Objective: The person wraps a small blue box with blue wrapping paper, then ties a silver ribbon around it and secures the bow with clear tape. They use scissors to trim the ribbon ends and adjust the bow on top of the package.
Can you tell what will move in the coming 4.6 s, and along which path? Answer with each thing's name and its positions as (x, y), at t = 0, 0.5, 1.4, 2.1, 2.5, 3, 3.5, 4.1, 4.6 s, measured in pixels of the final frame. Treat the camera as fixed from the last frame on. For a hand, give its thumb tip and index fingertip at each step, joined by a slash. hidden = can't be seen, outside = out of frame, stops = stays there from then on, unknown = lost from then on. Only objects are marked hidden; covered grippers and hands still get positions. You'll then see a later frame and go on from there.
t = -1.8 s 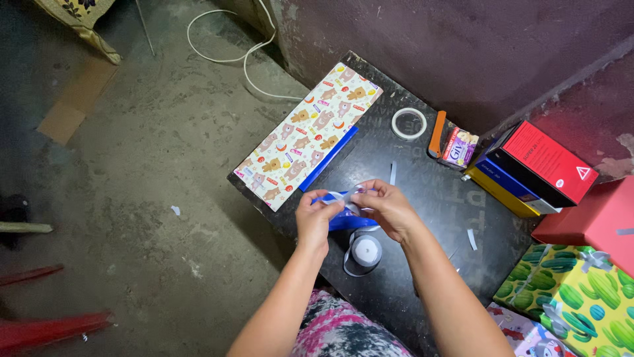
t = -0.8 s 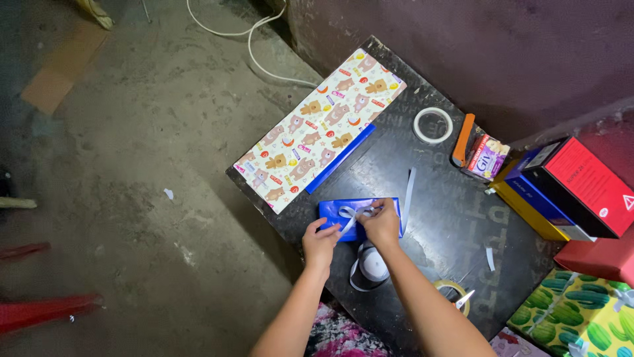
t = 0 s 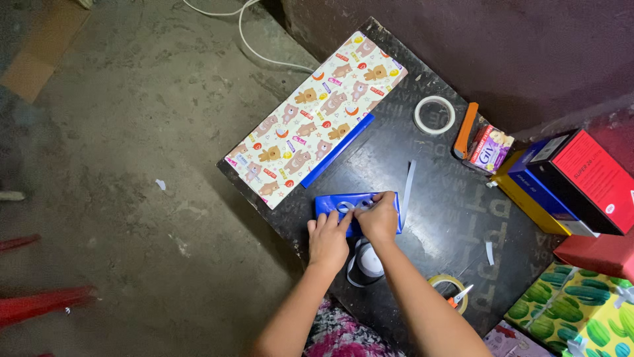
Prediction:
right hand: (356, 209)/(378, 200) (358, 208)/(381, 197) (369, 228)/(360, 211) stops

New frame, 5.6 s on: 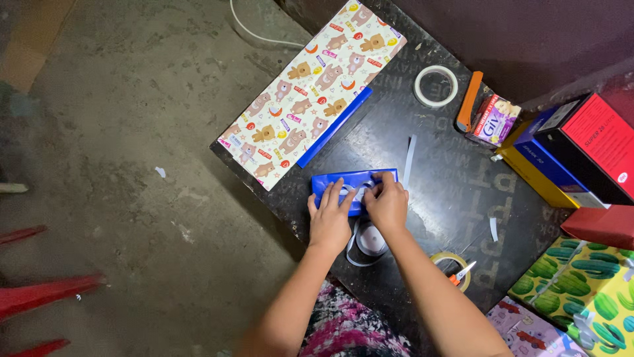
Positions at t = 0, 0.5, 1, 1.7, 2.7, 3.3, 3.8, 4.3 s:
left hand: (342, 215)/(353, 192) (343, 216)/(352, 195) (336, 218)/(351, 192) (332, 220)/(350, 196) (321, 217)/(335, 195) (345, 210)/(349, 194) (346, 207)/(351, 190) (346, 205)/(353, 190)
right hand: (367, 192)/(374, 179) (361, 205)/(356, 193) (364, 210)/(358, 193) (374, 223)/(361, 192) (378, 225)/(356, 191) (374, 225)/(358, 190) stops

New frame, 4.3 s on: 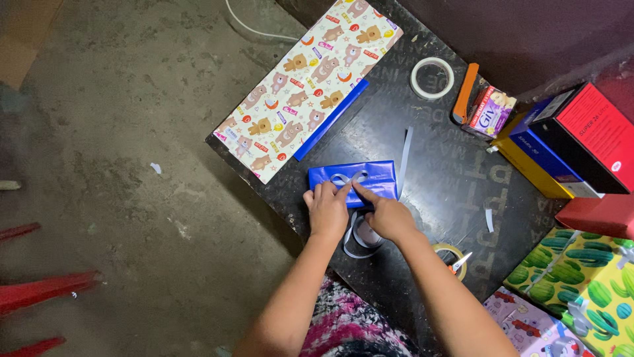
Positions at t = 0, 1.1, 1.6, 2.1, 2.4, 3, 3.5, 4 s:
left hand: (344, 198)/(350, 183) (333, 197)/(350, 185) (334, 199)/(348, 186) (334, 202)/(349, 185) (334, 202)/(350, 184) (330, 199)/(350, 185) (337, 199)/(348, 185) (339, 199)/(347, 185)

